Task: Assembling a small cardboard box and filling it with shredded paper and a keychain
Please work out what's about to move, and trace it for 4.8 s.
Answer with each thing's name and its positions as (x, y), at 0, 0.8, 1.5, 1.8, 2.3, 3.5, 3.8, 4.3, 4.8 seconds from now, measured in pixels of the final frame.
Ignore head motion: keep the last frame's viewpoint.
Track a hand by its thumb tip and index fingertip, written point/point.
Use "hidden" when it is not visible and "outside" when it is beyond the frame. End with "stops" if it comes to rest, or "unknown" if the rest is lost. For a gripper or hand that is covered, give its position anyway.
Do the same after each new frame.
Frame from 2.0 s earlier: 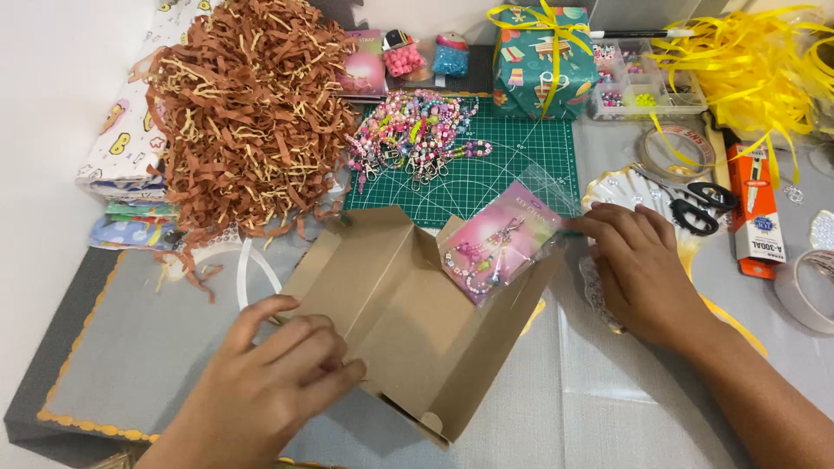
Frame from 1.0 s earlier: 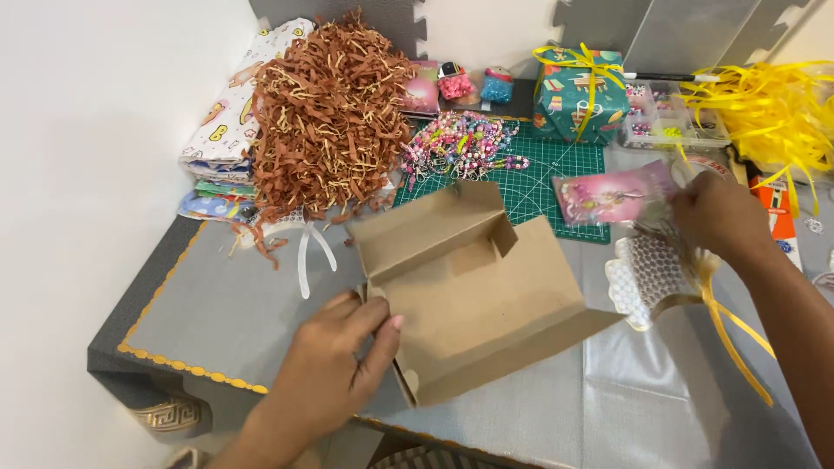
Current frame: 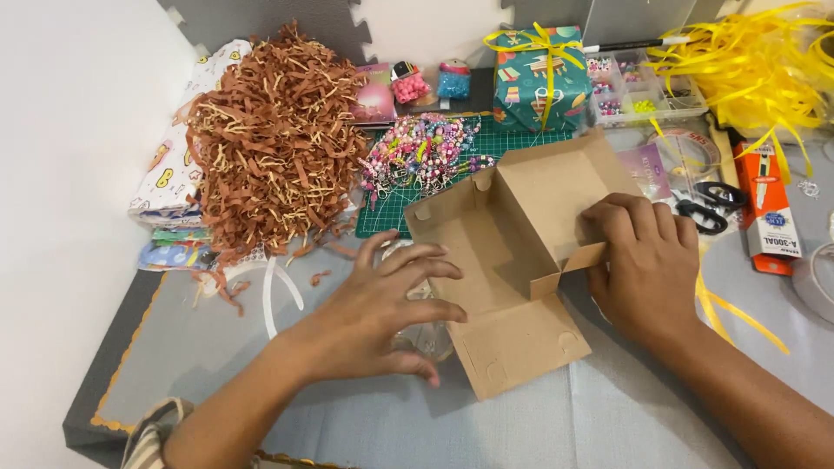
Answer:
brown cardboard box: (511, 254) (479, 228) (484, 209) (491, 217) (508, 212) (480, 199) (487, 200) (490, 203) (494, 204)
left hand: (443, 385)/(462, 322) (454, 312)/(435, 308) (418, 268)/(415, 269) (449, 268)/(430, 269) (449, 299)/(462, 272) (443, 273)/(457, 265) (452, 279)/(460, 271) (450, 282)/(463, 277) (451, 278)/(461, 281)
right hand: (607, 261)/(595, 219) (548, 271)/(540, 235) (543, 279)/(532, 283) (533, 287)/(525, 286) (530, 279)/(543, 278) (480, 282)/(485, 290) (481, 285)/(493, 287) (481, 294)/(502, 302) (482, 299)/(499, 308)

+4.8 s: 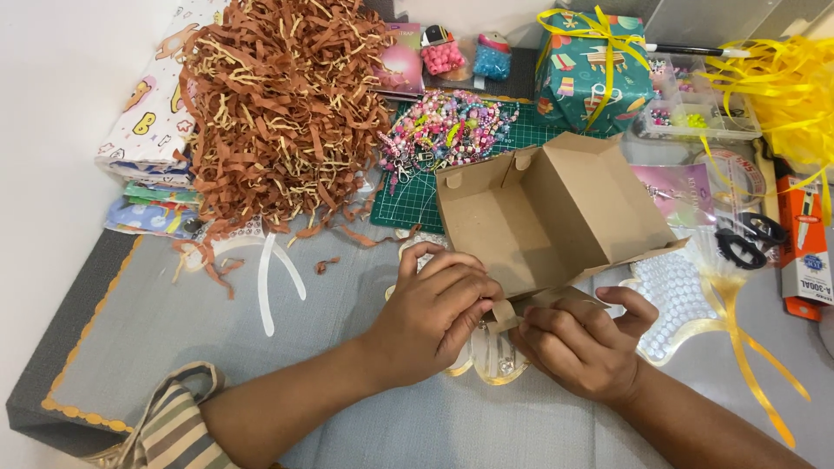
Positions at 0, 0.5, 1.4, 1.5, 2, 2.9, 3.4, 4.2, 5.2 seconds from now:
brown cardboard box: (545, 219) (547, 220) (552, 222) (552, 222) (552, 219) (538, 230) (521, 230) (527, 217) (536, 222)
left hand: (489, 298)/(498, 301) (482, 299)/(497, 304) (489, 296)/(494, 302) (492, 301)/(497, 305) (505, 329)/(499, 294) (468, 295)/(473, 290) (522, 304)/(516, 301) (533, 268)/(532, 272) (531, 276)/(536, 278)
right hand: (516, 321)/(533, 333) (516, 315)/(536, 341) (517, 328)/(517, 329) (519, 333)/(517, 333) (517, 311)/(510, 297) (584, 292)/(588, 275) (553, 291)/(548, 283) (559, 290)/(563, 297) (568, 298)/(568, 318)

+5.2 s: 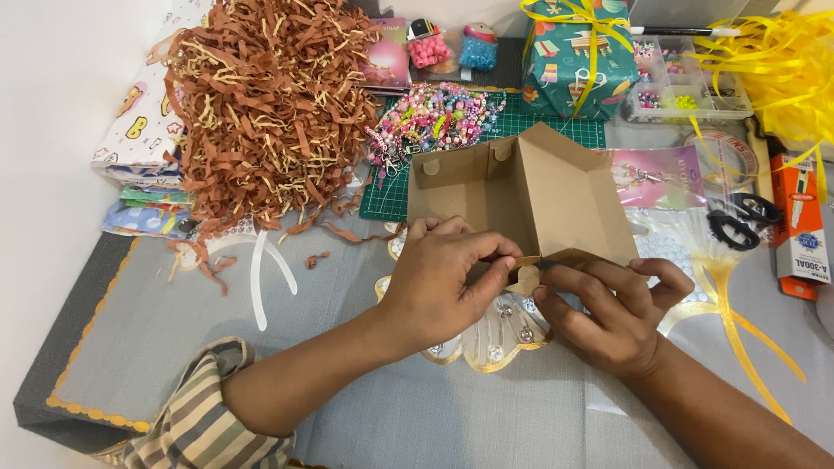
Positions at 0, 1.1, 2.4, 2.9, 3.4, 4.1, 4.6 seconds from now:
brown cardboard box: (515, 208) (515, 204) (500, 237) (496, 224) (536, 233) (519, 246) (509, 262)
left hand: (511, 262)/(517, 264) (519, 270)/(519, 270) (451, 178)/(439, 116) (415, 221)/(432, 154) (467, 235)/(459, 181) (451, 205)/(445, 229) (436, 186)/(437, 214)
right hand: (548, 283)/(549, 303) (525, 268)/(535, 255) (579, 253)/(552, 258) (563, 258)/(572, 242) (634, 179)/(587, 171) (590, 214)/(558, 220) (581, 229)/(573, 252)

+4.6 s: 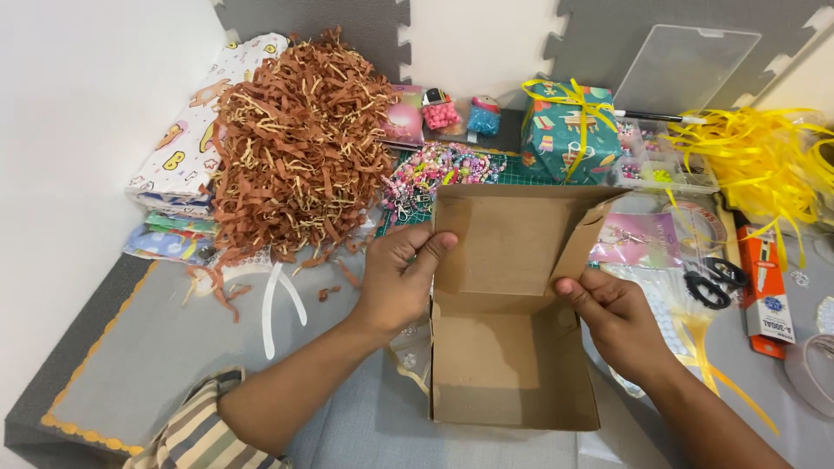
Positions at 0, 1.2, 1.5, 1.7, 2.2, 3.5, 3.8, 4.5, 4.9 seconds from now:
brown cardboard box: (511, 310) (521, 328) (519, 345) (525, 350) (521, 347) (518, 368) (522, 381) (525, 350) (527, 336)
left hand: (449, 237)/(448, 261) (460, 255)/(465, 261) (459, 246)/(470, 246) (471, 259)/(460, 288) (459, 247)/(472, 253) (474, 280)/(492, 239) (467, 281)/(492, 275) (492, 280)/(433, 191) (443, 241)/(447, 200)
right hand: (577, 284)/(569, 304) (605, 247)/(596, 238) (599, 264)/(591, 258) (628, 259)/(621, 269) (606, 271)/(596, 243) (650, 288)/(655, 273) (652, 298)/(648, 283) (553, 320)/(648, 219) (621, 268)/(659, 220)

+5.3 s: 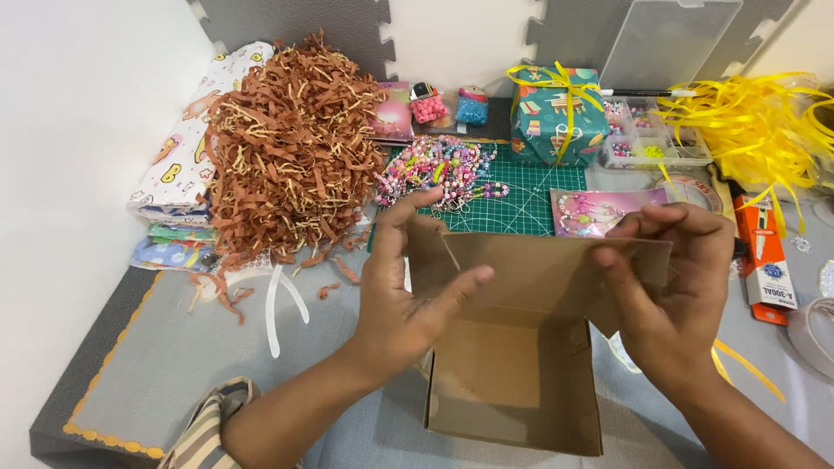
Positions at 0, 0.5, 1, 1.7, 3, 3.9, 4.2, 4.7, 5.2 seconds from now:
brown cardboard box: (515, 332) (517, 331) (537, 377) (514, 335) (522, 279) (497, 286) (498, 278) (519, 283) (516, 301)
left hand: (484, 273)/(435, 198) (421, 261)/(464, 235) (503, 308)/(491, 263) (469, 270)/(467, 283) (445, 234)/(451, 227) (403, 201)/(400, 186) (393, 197)/(398, 195) (426, 214)/(387, 257) (407, 227)/(389, 277)
right hand: (606, 252)/(660, 222) (647, 277)/(610, 253) (574, 282)/(595, 299) (592, 272)/(603, 270) (620, 222)/(624, 218) (553, 268)/(553, 260) (559, 262)/(562, 259) (615, 234)/(595, 250) (577, 260)/(588, 225)

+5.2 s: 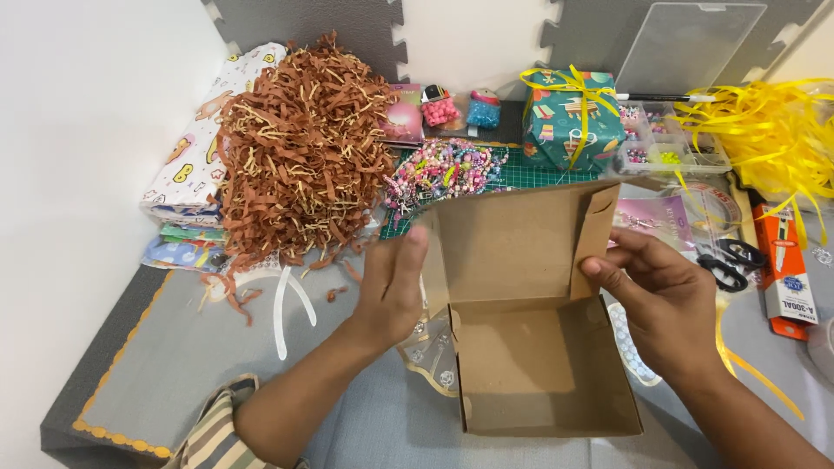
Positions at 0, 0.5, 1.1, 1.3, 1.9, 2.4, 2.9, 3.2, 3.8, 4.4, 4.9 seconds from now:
brown cardboard box: (528, 310) (527, 311) (529, 298) (528, 291) (534, 286) (546, 311) (528, 349) (529, 359) (537, 349) (561, 356) (571, 353)
left hand: (418, 232)/(398, 283) (457, 248)/(455, 262) (477, 264)/(473, 272) (473, 258)/(461, 281) (454, 244)/(458, 227) (471, 263)/(471, 258) (473, 290)/(494, 259) (473, 287)/(486, 273) (467, 283)/(467, 279) (489, 331)/(488, 309) (511, 336)/(505, 322)
right hand: (590, 268)/(602, 233) (589, 266)/(603, 255) (578, 268)/(578, 274) (578, 265)/(580, 264) (614, 252)/(617, 231) (574, 276)/(622, 256) (531, 264)/(492, 268) (557, 276)/(531, 292) (598, 334)/(516, 309) (525, 340)/(556, 336) (545, 331)/(553, 337)

